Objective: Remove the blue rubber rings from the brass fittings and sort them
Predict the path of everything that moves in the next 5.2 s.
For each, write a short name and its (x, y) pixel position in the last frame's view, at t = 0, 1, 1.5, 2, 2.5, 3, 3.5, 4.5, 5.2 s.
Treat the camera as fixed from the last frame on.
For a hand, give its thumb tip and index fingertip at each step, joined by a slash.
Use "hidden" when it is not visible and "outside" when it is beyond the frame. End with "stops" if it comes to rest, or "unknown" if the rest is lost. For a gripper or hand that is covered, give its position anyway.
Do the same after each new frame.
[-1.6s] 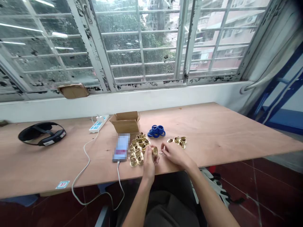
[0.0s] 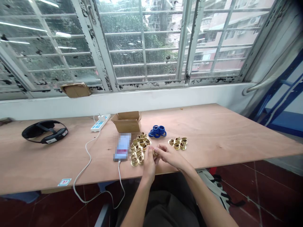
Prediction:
brass fitting: (155, 154) (154, 151) (156, 149) (164, 149) (183, 146) (181, 149) hidden hidden hidden
brass fitting: (141, 160) (141, 160) (141, 160) (141, 160) (143, 157) (146, 153) (146, 154) (156, 158) (155, 154)
left hand: (152, 146)/(154, 152) (155, 147)/(155, 147) (161, 149)/(155, 142) (169, 154)/(163, 146) (147, 152)/(147, 145) (145, 157)/(148, 149) (148, 154)/(150, 152) (155, 146)/(156, 153) (155, 146)/(156, 149)
right hand: (153, 148)/(160, 155) (162, 145)/(165, 148) (164, 143)/(166, 148) (164, 152)/(165, 150) (181, 149)/(179, 147) (182, 150)/(178, 147) (164, 153)/(165, 151) (159, 155)/(157, 154) (157, 148)/(158, 151)

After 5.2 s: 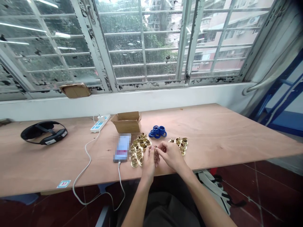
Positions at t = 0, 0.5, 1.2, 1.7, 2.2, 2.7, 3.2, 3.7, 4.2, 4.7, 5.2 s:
brass fitting: (156, 155) (154, 154) (155, 154) (153, 150) (154, 148) (159, 151) (177, 143) (174, 150) hidden hidden hidden
brass fitting: hidden hidden hidden hidden hidden hidden hidden (143, 160) (155, 155) (154, 157) (152, 154)
right hand: (157, 149)/(159, 152) (153, 146)/(156, 154) (155, 148)/(159, 153) (160, 141)/(164, 147) (161, 149)/(162, 151) (158, 148)/(158, 148) (172, 145)/(171, 143) (174, 149)/(174, 149) (168, 149)/(166, 145) (156, 155)/(155, 154) (153, 152)/(155, 155)

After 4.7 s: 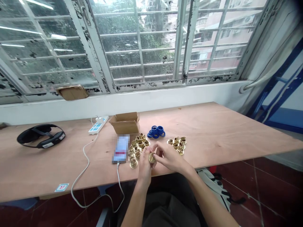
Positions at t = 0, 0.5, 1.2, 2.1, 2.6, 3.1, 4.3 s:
brass fitting: (152, 158) (151, 154) (151, 154) (144, 152) (148, 151) (165, 144) (187, 144)
left hand: (150, 147)/(152, 154) (147, 148)/(152, 151) (147, 149)/(152, 150) (140, 148)/(144, 151) (154, 150)/(149, 146) (158, 153)/(154, 143) (137, 163)/(139, 155)
right hand: (154, 156)/(153, 154) (152, 152)/(153, 155) (150, 148)/(152, 154) (158, 151)/(159, 153) (160, 147)/(159, 148) (165, 146)/(166, 145) (186, 136)/(188, 140)

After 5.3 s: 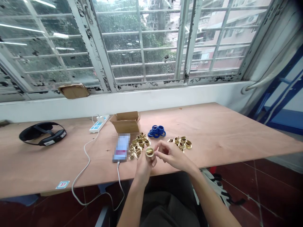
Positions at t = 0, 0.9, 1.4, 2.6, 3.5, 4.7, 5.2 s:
brass fitting: (150, 153) (152, 152) (149, 151) (147, 151) (189, 147) hidden (187, 151)
brass fitting: hidden hidden hidden hidden hidden (142, 149) (151, 155)
left hand: (148, 144)/(152, 153) (150, 146)/(152, 151) (146, 146)/(151, 149) (151, 147)/(150, 144) (144, 149)/(144, 145) (145, 148)/(145, 143) (146, 147)/(153, 153)
right hand: (155, 153)/(155, 152) (154, 149)/(155, 149) (147, 150)/(150, 155) (158, 149)/(158, 149) (187, 147)/(189, 147) (178, 146)/(180, 145) (155, 158)/(154, 155)

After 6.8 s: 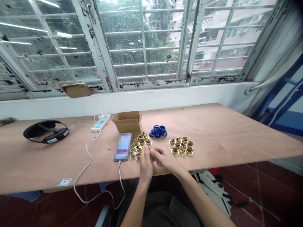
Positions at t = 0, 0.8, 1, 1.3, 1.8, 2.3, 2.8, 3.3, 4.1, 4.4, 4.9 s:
brass fitting: (151, 153) (146, 153) (140, 149) (144, 149) (157, 150) (177, 130) (173, 135) (172, 137) stops
brass fitting: hidden hidden hidden hidden hidden (141, 156) (144, 155) (146, 155) (151, 158) (154, 156) (152, 153)
left hand: (148, 148)/(152, 151) (142, 146)/(146, 150) (147, 146)/(143, 147) (149, 150)/(146, 145) (158, 154)/(155, 144) (146, 154)/(147, 149) (146, 158)/(149, 149) (146, 156)/(151, 151) (151, 146)/(152, 156) (152, 147)/(153, 154) (150, 147)/(153, 150)
right hand: (149, 149)/(155, 158) (155, 148)/(159, 154) (157, 151)/(159, 153) (162, 150)/(161, 151) (156, 151)/(158, 150) (176, 131)/(176, 130) (173, 137)/(173, 136) (174, 130)/(173, 131) (153, 156)/(152, 156) (156, 155)/(155, 151) (153, 154)/(153, 156)

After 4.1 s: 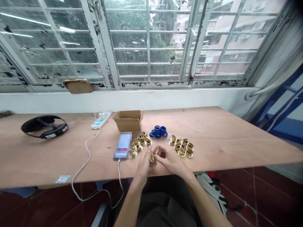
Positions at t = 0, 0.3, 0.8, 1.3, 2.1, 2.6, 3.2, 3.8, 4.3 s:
brass fitting: (152, 158) (154, 155) (152, 153) (151, 153) (145, 152) (154, 151) (178, 134) (179, 138) (179, 138)
left hand: (152, 146)/(153, 156) (153, 147)/(153, 154) (151, 147)/(154, 150) (150, 147)/(152, 151) (145, 145)/(146, 147) (158, 152)/(152, 145) (158, 151)/(157, 141) (158, 151)/(156, 143) (158, 151)/(156, 144)
right hand: (154, 156)/(153, 156) (156, 155)/(155, 151) (154, 153)/(153, 156) (150, 150)/(154, 156) (160, 153)/(160, 154) (156, 151)/(157, 147) (178, 133)/(178, 132) (179, 136)/(179, 136) (179, 134)/(179, 137)

